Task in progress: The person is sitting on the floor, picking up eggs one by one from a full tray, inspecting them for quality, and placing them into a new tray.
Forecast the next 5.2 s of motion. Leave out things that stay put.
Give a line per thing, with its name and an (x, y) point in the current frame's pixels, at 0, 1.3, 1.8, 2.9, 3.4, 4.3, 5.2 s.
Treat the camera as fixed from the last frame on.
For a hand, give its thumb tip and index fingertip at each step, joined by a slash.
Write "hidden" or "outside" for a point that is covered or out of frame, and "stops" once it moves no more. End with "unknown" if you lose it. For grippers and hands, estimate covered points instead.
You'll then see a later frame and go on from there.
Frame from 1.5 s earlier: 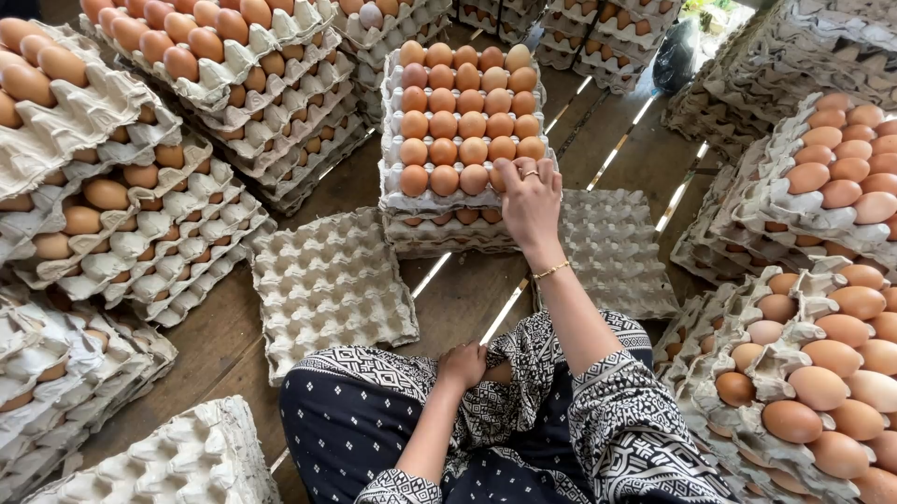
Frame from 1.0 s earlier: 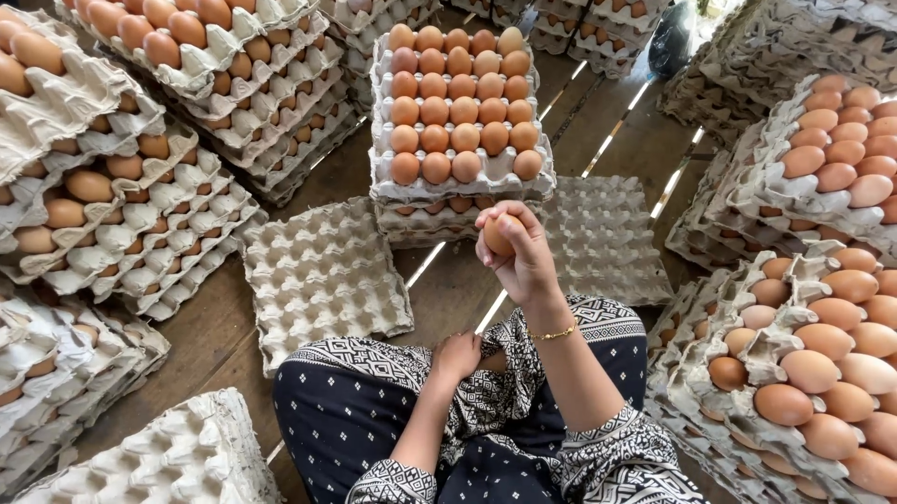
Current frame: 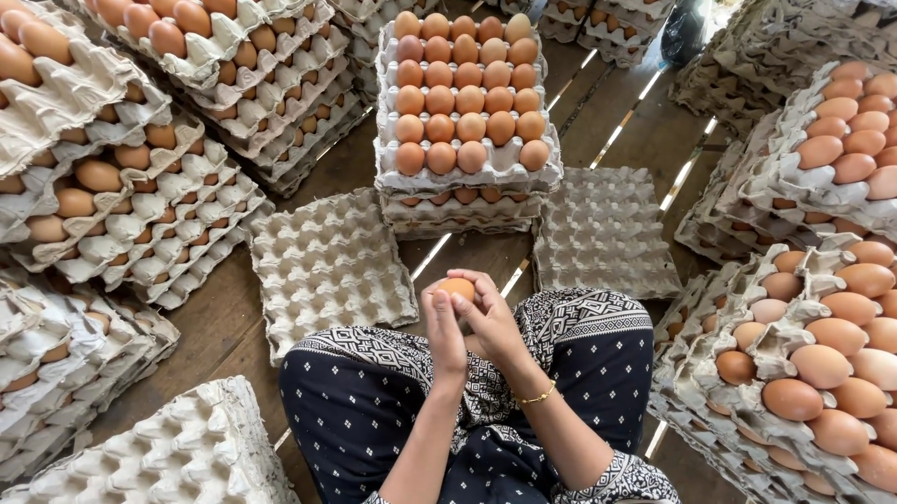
brown egg: (453, 293) (607, 254) (585, 233) (602, 223) (547, 246) (348, 273) (344, 272)
left hand: (441, 294)/(456, 281) (408, 298)/(403, 290) (424, 303)/(426, 295) (426, 303)/(429, 296) (428, 297)/(430, 291) (469, 349)/(466, 332) (468, 343)/(463, 341)
right hand: (489, 268)/(468, 273) (623, 244)/(604, 236) (600, 223)/(585, 220) (592, 229)/(608, 212) (545, 247)/(552, 240) (357, 290)/(345, 270) (462, 179)/(467, 169)

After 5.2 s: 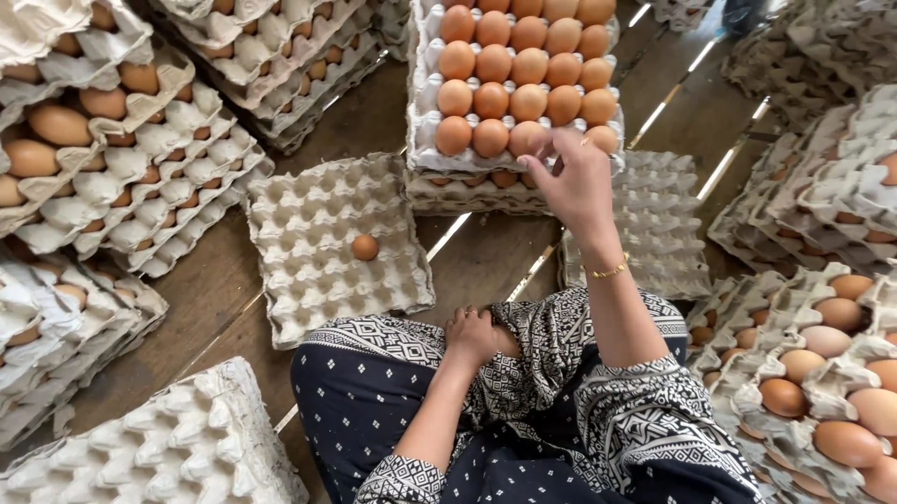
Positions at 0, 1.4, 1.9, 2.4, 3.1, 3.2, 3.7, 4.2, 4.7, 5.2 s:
pale brown egg: (527, 139) (444, 234) (400, 240) (397, 241) (400, 250) (400, 250) (400, 250) (400, 250) (402, 242) (339, 233)
brown egg: (491, 137) (491, 137) (491, 137) (491, 137) (491, 137) (497, 141) (516, 206) (509, 249) (479, 267) (481, 262)
left hand: (493, 330)/(485, 325) (495, 329)/(485, 325) (492, 341)/(490, 325) (493, 340)/(491, 322) (498, 332)/(490, 328) (496, 332)/(489, 328) (496, 331)/(488, 325) (465, 288)/(458, 292) (402, 246)/(400, 231) (352, 247)/(340, 226)
right hand: (524, 160)/(532, 149) (443, 247)/(454, 209) (399, 254)/(401, 225) (398, 256)/(398, 233) (475, 157)/(509, 126) (482, 156)/(510, 126) (546, 216)/(523, 178) (529, 252)/(493, 221) (523, 251)/(470, 236) (480, 244)/(471, 238)

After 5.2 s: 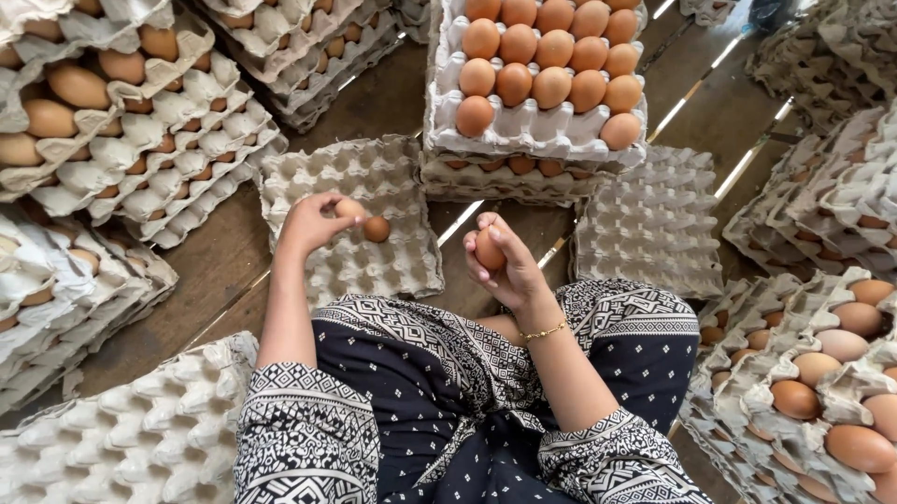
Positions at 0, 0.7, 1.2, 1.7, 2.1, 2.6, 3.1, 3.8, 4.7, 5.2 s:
pale brown egg: (349, 211) (348, 233) (352, 232) hidden hidden hidden (352, 237) stops
brown egg: (491, 248) (464, 245) (439, 242) (408, 223) stops
brown egg: (474, 115) (474, 115) (474, 115) (474, 115) (474, 115) (474, 115) (483, 127) (549, 254) (418, 241) (409, 251)
left hand: (361, 228)/(350, 206) (356, 246)/(352, 225) (364, 246)/(359, 216) (375, 236)/(376, 214) (377, 235)/(377, 214) (391, 220)/(379, 186) (427, 246)/(424, 230) (433, 245)/(433, 232) (310, 242)/(299, 241) (319, 236)/(307, 235)
right hand: (491, 229)/(482, 223) (463, 246)/(457, 228) (448, 224)/(432, 224) (399, 235)/(416, 215) (401, 234)/(412, 211) (451, 150)/(451, 152) (475, 134)/(500, 110) (568, 216)/(528, 226) (405, 255)/(421, 227) (408, 268)/(418, 244)

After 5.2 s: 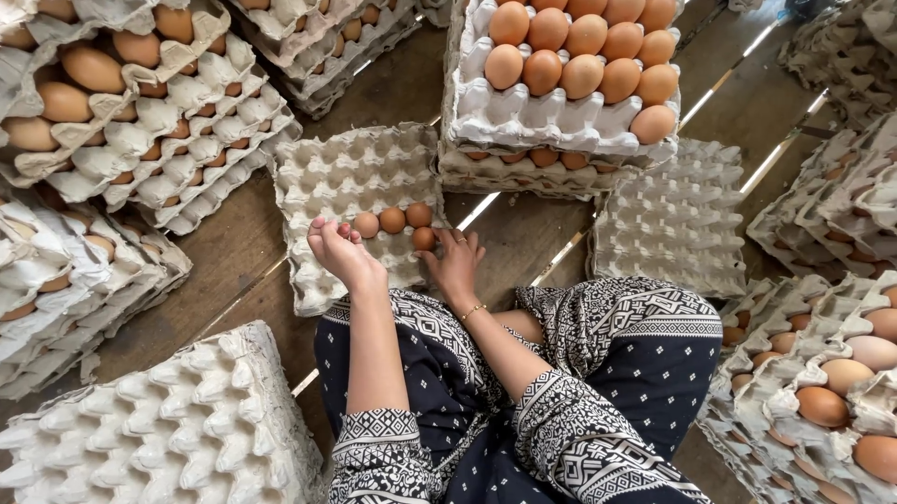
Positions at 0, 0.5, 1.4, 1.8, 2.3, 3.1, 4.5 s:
brown egg: (541, 71) (541, 71) (540, 71) (553, 86) (546, 206) (555, 228) (399, 243)
right hand: (422, 256)/(433, 232) (422, 256)/(433, 226) (544, 98)/(550, 44) (544, 112)/(573, 78) (573, 190)/(541, 179) (544, 262)/(599, 193) (402, 260)/(402, 234)

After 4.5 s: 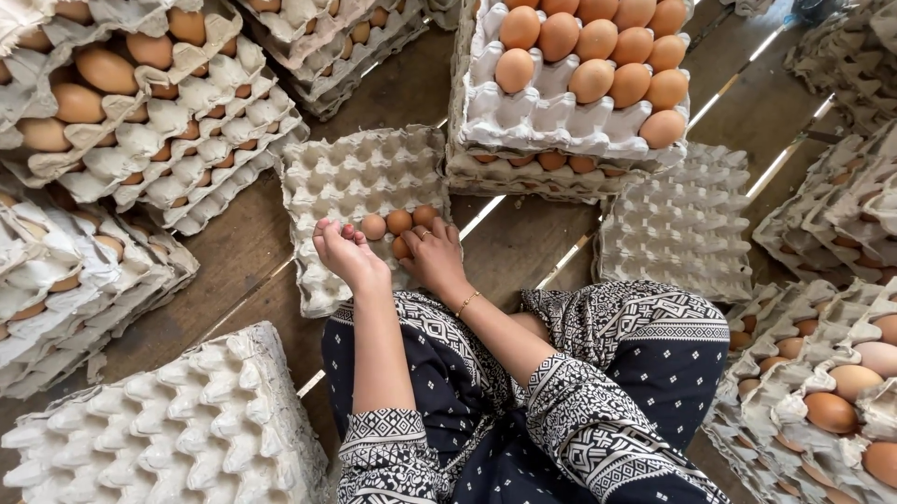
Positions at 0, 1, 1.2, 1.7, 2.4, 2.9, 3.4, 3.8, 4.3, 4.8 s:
brown egg: (629, 84) (626, 87) (651, 87) (581, 244) (596, 298) (602, 299) (597, 304) (595, 313) (597, 308) (592, 321)
left hand: (336, 223)/(326, 223) (334, 233)/(328, 227) (333, 235)/(328, 226) (554, 290)/(532, 222) (606, 331)/(584, 276) (582, 311)/(560, 268) (575, 307)/(573, 285) (595, 324)/(588, 291) (583, 315)/(586, 292) (595, 337)/(588, 301)
right hand: (405, 264)/(406, 237) (633, 110)/(633, 66) (623, 107)/(668, 72) (613, 237)/(566, 213) (629, 264)/(583, 267) (565, 294)/(588, 267) (586, 303)/(592, 264) (617, 291)/(577, 283) (559, 313)/(575, 273) (603, 265)/(576, 288)

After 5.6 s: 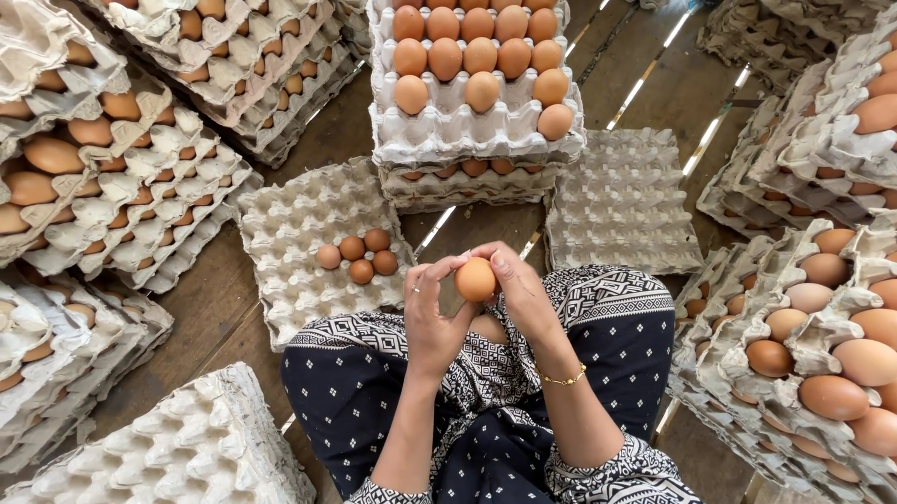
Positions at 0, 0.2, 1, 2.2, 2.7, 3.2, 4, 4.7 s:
brown egg: (475, 279) (464, 275) (365, 218) (342, 223) stops
brown egg: (514, 57) (514, 57) (514, 57) (514, 57) (514, 57) (514, 57) (525, 41) (480, 258)
left hand: (480, 293)/(464, 264) (477, 287)/(458, 262) (268, 273)/(282, 272) (282, 268)/(292, 267) (282, 268)/(292, 267) (283, 266)/(293, 265) (282, 268)/(290, 265) (498, 281)/(457, 241)
right hand: (496, 251)/(467, 258) (471, 263)/(457, 248) (358, 222)/(368, 198) (355, 220)/(338, 209) (414, 218)/(408, 211) (530, 139)/(528, 143) (519, 62)/(528, 25) (493, 281)/(497, 229)

